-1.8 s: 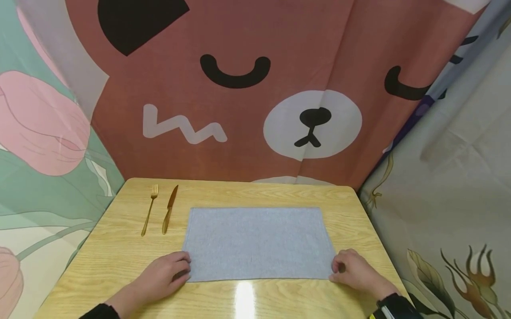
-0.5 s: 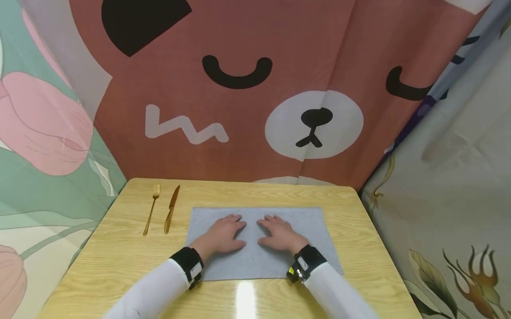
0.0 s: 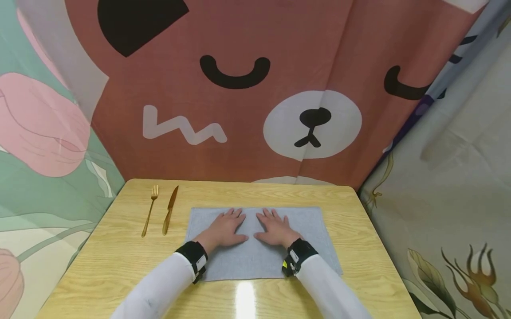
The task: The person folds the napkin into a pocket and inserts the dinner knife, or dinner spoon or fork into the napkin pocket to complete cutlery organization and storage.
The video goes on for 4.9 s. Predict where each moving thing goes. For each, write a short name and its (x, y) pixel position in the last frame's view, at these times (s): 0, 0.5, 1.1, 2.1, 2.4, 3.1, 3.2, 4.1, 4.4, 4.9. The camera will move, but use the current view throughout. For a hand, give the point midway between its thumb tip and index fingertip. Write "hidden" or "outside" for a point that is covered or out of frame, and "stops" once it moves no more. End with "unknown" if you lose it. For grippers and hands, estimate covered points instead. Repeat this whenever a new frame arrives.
left hand: (249, 226) (227, 225) (214, 225) unknown
right hand: (258, 224) (284, 221) (306, 221) (308, 223) (308, 223) (308, 222) (308, 222) (311, 216) stops

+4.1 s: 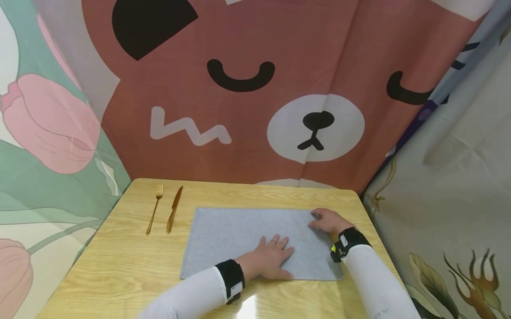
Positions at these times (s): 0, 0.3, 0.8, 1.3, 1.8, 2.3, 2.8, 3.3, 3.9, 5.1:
left hand: (296, 264) (312, 272) (319, 280) (323, 275) (315, 266) (325, 270) (329, 272) (332, 275) (333, 283) (340, 284)
right hand: (313, 219) (313, 218) (313, 219) (313, 219) (313, 219) (314, 219) (314, 217) (314, 217) (318, 216) (323, 216)

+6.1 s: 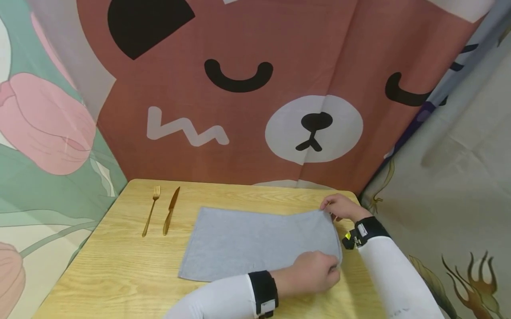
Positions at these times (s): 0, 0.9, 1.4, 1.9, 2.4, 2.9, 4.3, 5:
gray cloth napkin: (262, 245) (275, 244) (276, 243) (270, 240) (258, 238) (251, 240) (246, 247) (243, 246)
left hand: (334, 274) (339, 269) (327, 264) (308, 259) (290, 254) (262, 254) (224, 268) (209, 269)
right hand: (325, 210) (331, 195) (321, 183) (305, 175) (290, 172) (272, 177) (242, 188) (231, 200)

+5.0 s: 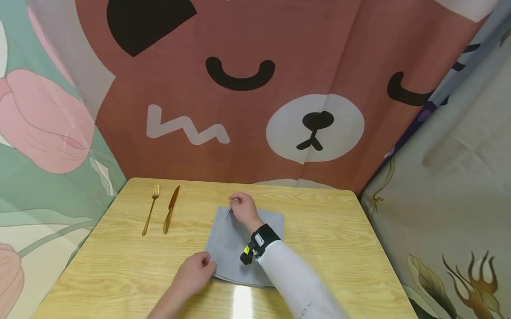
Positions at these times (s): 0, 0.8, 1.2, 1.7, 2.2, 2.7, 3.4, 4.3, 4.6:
right hand: (231, 200) (227, 206) (222, 210) (220, 219) (222, 225) (234, 215) (265, 235) (260, 292) (261, 296)

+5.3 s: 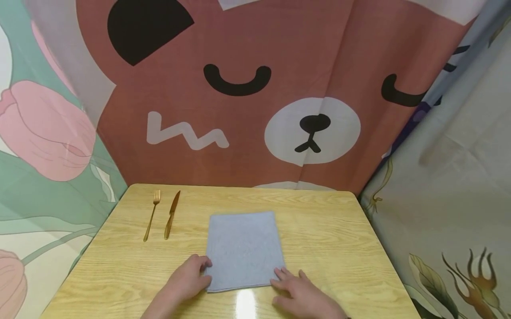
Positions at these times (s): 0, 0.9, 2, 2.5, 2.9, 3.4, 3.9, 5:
gray cloth napkin: (244, 249) (244, 249) (244, 250) (246, 252) (246, 252) (247, 251) (250, 251) (252, 242)
left hand: (211, 275) (217, 281) (224, 288) (217, 272) (210, 259) (210, 257) (212, 262) (224, 277)
right hand: (273, 292) (278, 284) (282, 273) (286, 264) (286, 265) (281, 268) (284, 253) (280, 226)

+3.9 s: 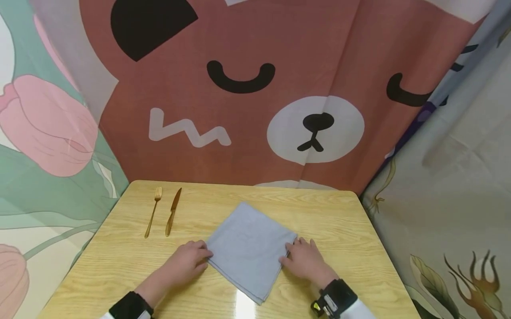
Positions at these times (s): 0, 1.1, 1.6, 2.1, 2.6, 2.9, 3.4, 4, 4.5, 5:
gray cloth napkin: (251, 249) (253, 240) stops
left hand: (212, 260) (225, 275) (224, 274) (223, 274) (223, 274) (223, 274) (223, 273) (228, 275) (264, 274) (283, 273)
right hand: (285, 252) (281, 225) (282, 229) (286, 253) (290, 272) (292, 283) (288, 293) (292, 291) stops

